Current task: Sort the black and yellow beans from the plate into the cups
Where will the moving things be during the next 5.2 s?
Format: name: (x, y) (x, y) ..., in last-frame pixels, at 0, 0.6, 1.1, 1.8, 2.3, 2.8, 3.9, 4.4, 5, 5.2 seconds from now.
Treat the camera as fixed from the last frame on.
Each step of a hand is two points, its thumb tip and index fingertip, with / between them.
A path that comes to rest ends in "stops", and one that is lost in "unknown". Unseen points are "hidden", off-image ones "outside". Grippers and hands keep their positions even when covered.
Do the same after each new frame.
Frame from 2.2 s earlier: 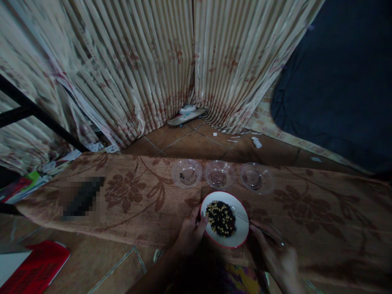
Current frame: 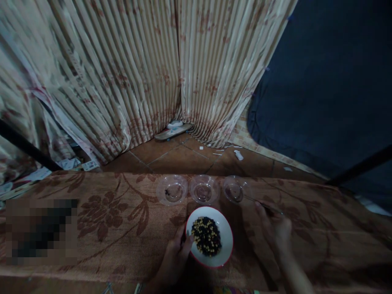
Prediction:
metal chopsticks: (261, 203) (245, 238) (242, 242) (240, 243) (240, 242) (242, 232) (242, 242) stops
right hand: (258, 206)/(257, 204) (241, 239)/(241, 233) (235, 243)/(233, 241) (235, 245)/(232, 241) (236, 245)/(233, 241) (235, 231)/(233, 227) (239, 244)/(238, 241) (237, 245)/(235, 243) stops

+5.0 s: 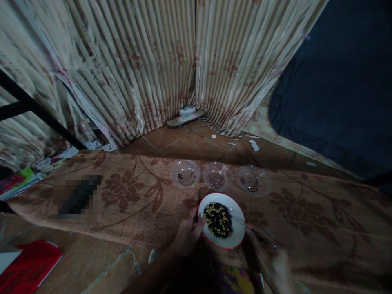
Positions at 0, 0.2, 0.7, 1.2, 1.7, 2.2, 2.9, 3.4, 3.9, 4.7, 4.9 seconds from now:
metal chopsticks: (253, 230) (253, 230) (279, 207) (277, 214) (254, 228) (251, 227) (251, 227) (272, 219) (279, 209) (252, 228) (252, 228)
right hand: (248, 231)/(245, 229) (250, 231)/(246, 229) (272, 206)/(269, 204) (268, 212)/(266, 210) (248, 228)/(245, 224) (246, 227)/(242, 224) (246, 227)/(242, 224) (264, 216)/(260, 214) (272, 210)/(269, 207) (247, 229)/(244, 227) (247, 229)/(244, 227)

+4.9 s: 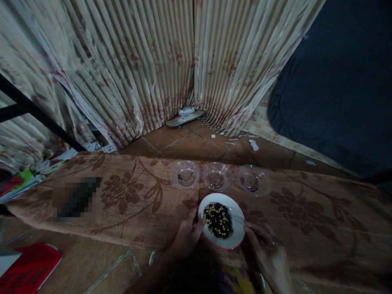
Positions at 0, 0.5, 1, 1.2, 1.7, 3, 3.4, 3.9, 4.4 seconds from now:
metal chopsticks: (252, 228) (251, 227) (251, 228) (251, 227) (276, 220) (256, 224) (240, 229) (220, 236) (229, 214)
right hand: (247, 229)/(244, 227) (246, 229)/(243, 226) (246, 229)/(243, 227) (246, 228)/(243, 227) (266, 217)/(264, 215) (251, 226)/(249, 222) (237, 230)/(231, 226) (221, 240)/(213, 239) (230, 217)/(224, 215)

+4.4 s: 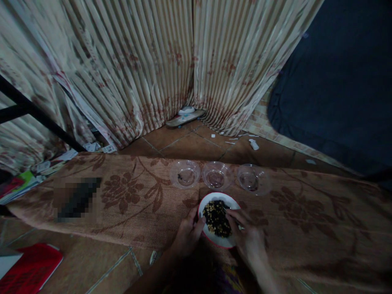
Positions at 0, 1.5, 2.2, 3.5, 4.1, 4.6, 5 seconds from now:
metal chopsticks: (230, 213) (228, 230) (257, 226) (260, 227) (257, 213) (243, 187) (250, 197)
right hand: (230, 217)/(225, 214) (224, 230)/(219, 230) (251, 226)/(249, 222) (254, 227)/(251, 224) (249, 213)/(247, 209) (240, 187)/(238, 185) (245, 197)/(244, 195)

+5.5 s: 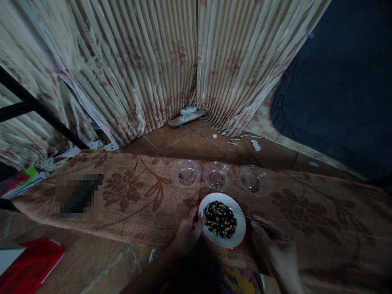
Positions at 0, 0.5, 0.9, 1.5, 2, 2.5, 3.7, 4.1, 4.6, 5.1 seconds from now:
metal chopsticks: (258, 222) (259, 227) (258, 227) (256, 225) (254, 227) (248, 230) stops
right hand: (253, 224)/(253, 218) (254, 227)/(253, 222) (253, 226)/(251, 223) (251, 225)/(248, 222) (249, 225)/(245, 223) (247, 234)/(240, 226) stops

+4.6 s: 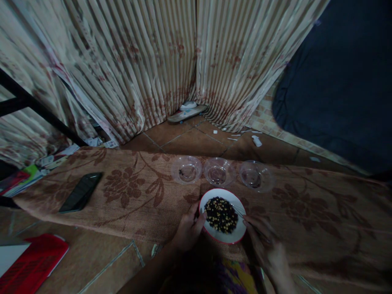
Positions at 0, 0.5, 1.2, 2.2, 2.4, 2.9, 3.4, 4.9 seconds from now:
metal chopsticks: (250, 224) (251, 224) (278, 217) (265, 224) (265, 229) (263, 233) (261, 235) (202, 172)
right hand: (247, 227)/(242, 220) (248, 226)/(243, 220) (269, 213)/(266, 211) (259, 224)/(258, 217) (256, 228)/(253, 222) (254, 232)/(250, 227) (252, 235)/(246, 228) (197, 172)/(196, 171)

